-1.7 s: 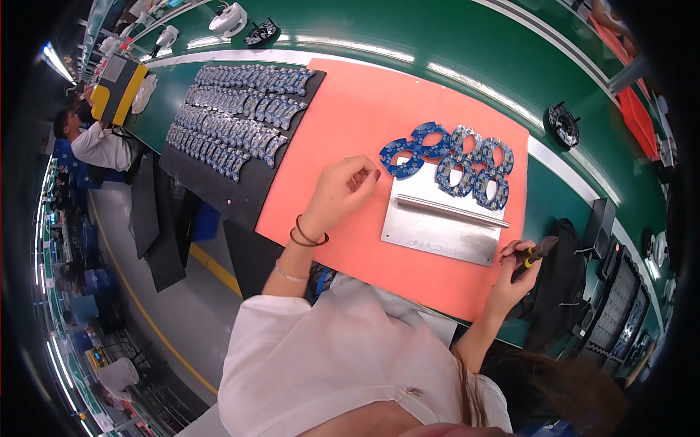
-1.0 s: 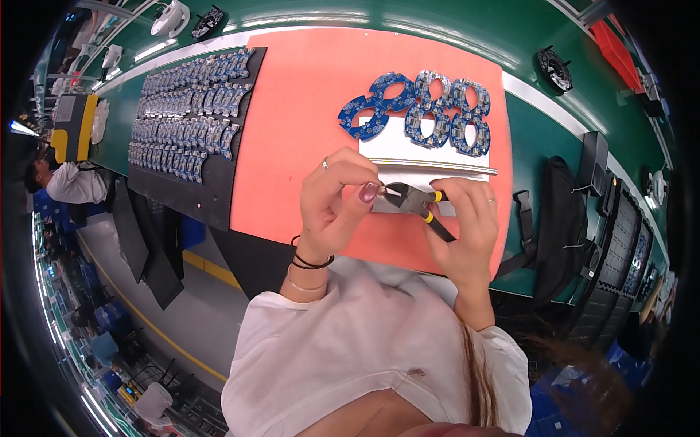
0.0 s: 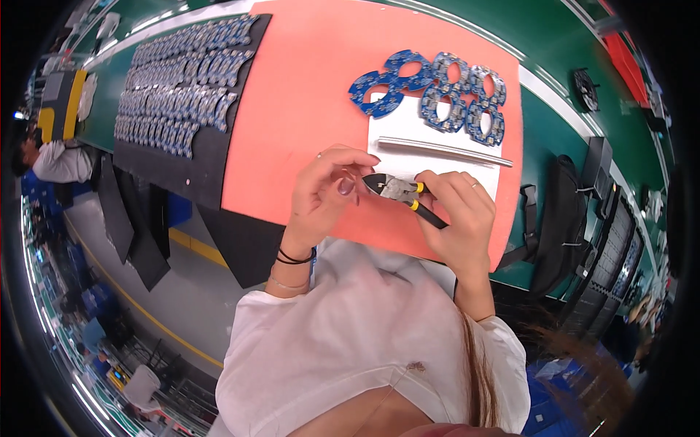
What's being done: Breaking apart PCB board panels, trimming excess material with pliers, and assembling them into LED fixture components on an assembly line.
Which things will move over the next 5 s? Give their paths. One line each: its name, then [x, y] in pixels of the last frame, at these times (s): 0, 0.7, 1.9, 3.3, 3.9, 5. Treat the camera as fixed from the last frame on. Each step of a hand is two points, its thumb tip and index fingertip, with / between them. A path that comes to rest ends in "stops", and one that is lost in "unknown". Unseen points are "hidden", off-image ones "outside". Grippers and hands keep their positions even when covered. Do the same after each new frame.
black and yellow cutting pliers: [404, 192] [335, 227] [345, 220] [352, 201] [354, 196] [358, 189]
left hand: [351, 175]/[369, 157] [335, 244]/[327, 204] [342, 240]/[338, 206] [323, 205]/[339, 187] [324, 196]/[342, 180] [334, 201]/[344, 171]
right hand: [429, 197]/[426, 179] [349, 226]/[343, 208] [357, 225]/[351, 208] [371, 200]/[365, 181] [374, 196]/[368, 175] [375, 190]/[371, 174]

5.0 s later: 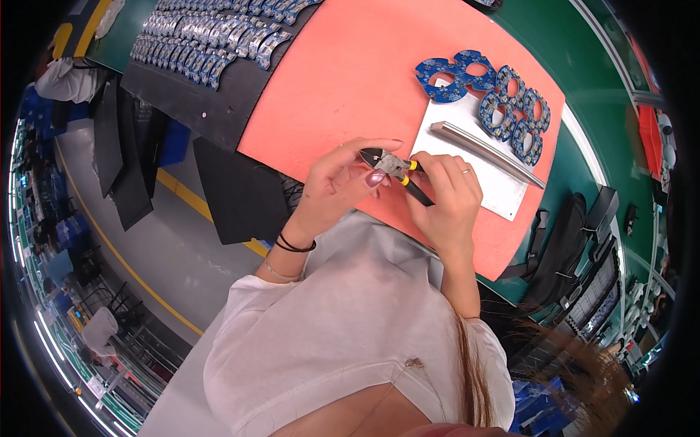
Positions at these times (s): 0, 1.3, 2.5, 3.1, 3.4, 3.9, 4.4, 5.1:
black and yellow cutting pliers: [398, 168] [280, 221] [580, 221] [565, 199] [564, 192] [611, 166] [598, 17] [573, 16]
blue two-ring circuit board panel: [456, 74] [456, 74] [432, 32] [436, 35] [441, 32] [435, 34] [432, 30] [442, 44]
left hand: [379, 175]/[394, 146] [312, 228]/[312, 222] [437, 27]/[429, 10] [457, 44]/[436, 12] [465, 46]/[439, 14] [459, 48]/[438, 21] [458, 48]/[439, 20] [464, 65]/[453, 26]
right hand: [414, 174]/[418, 156] [291, 237]/[290, 230] [560, 216]/[569, 209] [552, 196]/[560, 188] [551, 190]/[561, 183] [602, 173]/[608, 168] unknown

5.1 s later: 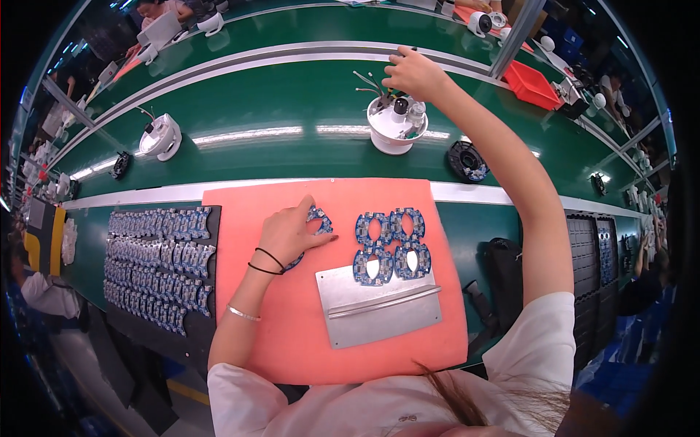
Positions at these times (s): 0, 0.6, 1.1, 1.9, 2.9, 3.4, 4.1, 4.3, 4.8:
black and yellow cutting pliers: [392, 93] [374, 116] [308, 190] [278, 405] [357, 338] [357, 254] [278, 190] [287, 200] [343, 262]
blue two-ring circuit board panel: [311, 232] [312, 233] [294, 243] [259, 270] [276, 271] [324, 297] hidden hidden hidden
curved blue circuit board piece: hidden hidden hidden hidden hidden hidden [256, 281] [249, 289] [196, 320]
left hand: [334, 236]/[310, 208] [332, 233]/[310, 209] [318, 238]/[291, 221] [280, 270]/[256, 242] [298, 273]/[269, 242] [286, 248]/[316, 277] [247, 273]/[260, 301] [250, 283]/[254, 302] [190, 319]/[200, 330]
right hand: [409, 83]/[395, 81] [394, 125]/[385, 108] [323, 198]/[316, 185] [295, 392]/[283, 390] [368, 340]/[364, 330] [334, 291]/[333, 270] [275, 221]/[278, 214] [298, 214]/[291, 195] [350, 272]/[335, 250]

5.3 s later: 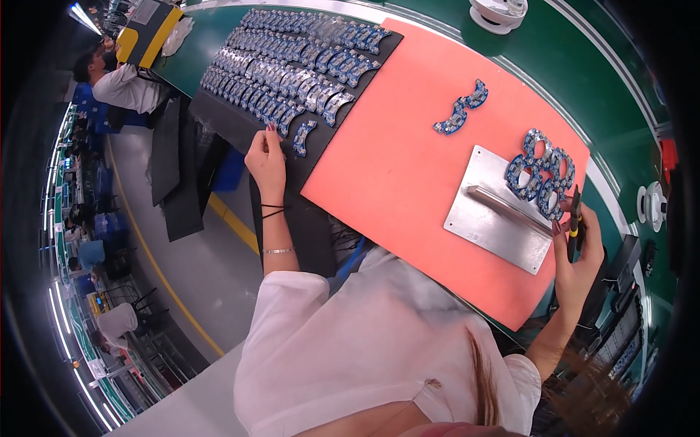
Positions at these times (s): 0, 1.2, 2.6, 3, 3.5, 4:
black and yellow cutting pliers: [574, 222] [587, 250] [584, 255] [587, 256] [588, 260] [588, 266]
left hand: [276, 128]/[278, 142] [268, 126]/[274, 129] [313, 145]/[303, 138] [313, 140]/[305, 133] [297, 138]/[291, 137] [298, 132]/[292, 135]
right hand: [559, 226]/[573, 204] [571, 247]/[587, 225] [566, 247]/[583, 228] [568, 248]/[585, 229] [571, 253]/[587, 235] [570, 259]/[588, 242]

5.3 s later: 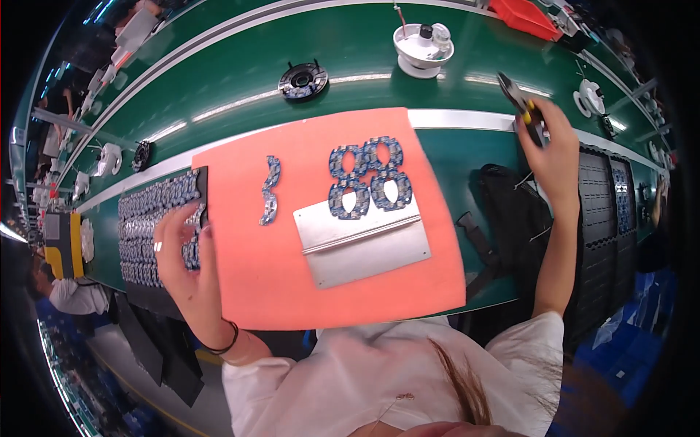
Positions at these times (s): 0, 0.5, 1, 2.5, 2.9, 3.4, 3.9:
black and yellow cutting pliers: [524, 107] [462, 12] [448, 25] [381, 179] [448, 218] [438, 245] [359, 240]
blue double-arc circuit board strip: [269, 190] [269, 190] [269, 190] [269, 190] [269, 190] [263, 186] [297, 253]
left hand: [208, 228]/[194, 208] [421, 45]/[424, 36] [431, 30]/[430, 26] [266, 337]/[275, 341] [261, 218]/[242, 201] [269, 185]/[258, 183] [274, 269]/[275, 255]
right hand: [524, 120]/[531, 97] [484, 18]/outside [465, 20]/[457, 11] [414, 177]/[379, 157] [432, 229]/[421, 206] [411, 255]/[411, 236] [335, 265]/[342, 249]

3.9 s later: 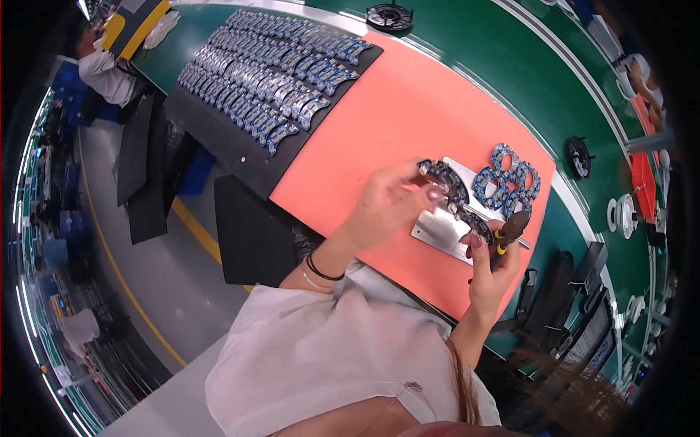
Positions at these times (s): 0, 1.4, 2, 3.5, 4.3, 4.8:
black and yellow cutting pliers: [507, 234] [449, 241] [450, 242] [449, 241] [429, 239] [411, 210]
curved blue circuit board piece: hidden [320, 183] [288, 153] [284, 146] [288, 141] [288, 141]
curved blue circuit board piece: hidden [411, 253] [413, 247] [415, 244] [393, 240] [186, 134]
left hand: [439, 198]/[441, 186] [297, 179]/[293, 187] [270, 154]/[270, 167] [288, 148]/[282, 145] [316, 188]/[322, 175] [169, 147]/[183, 157]
right hand: [474, 236]/[481, 227] [428, 258]/[418, 251] [427, 254]/[420, 243] [426, 252]/[421, 239] [402, 250]/[402, 241] [389, 223]/[385, 214]

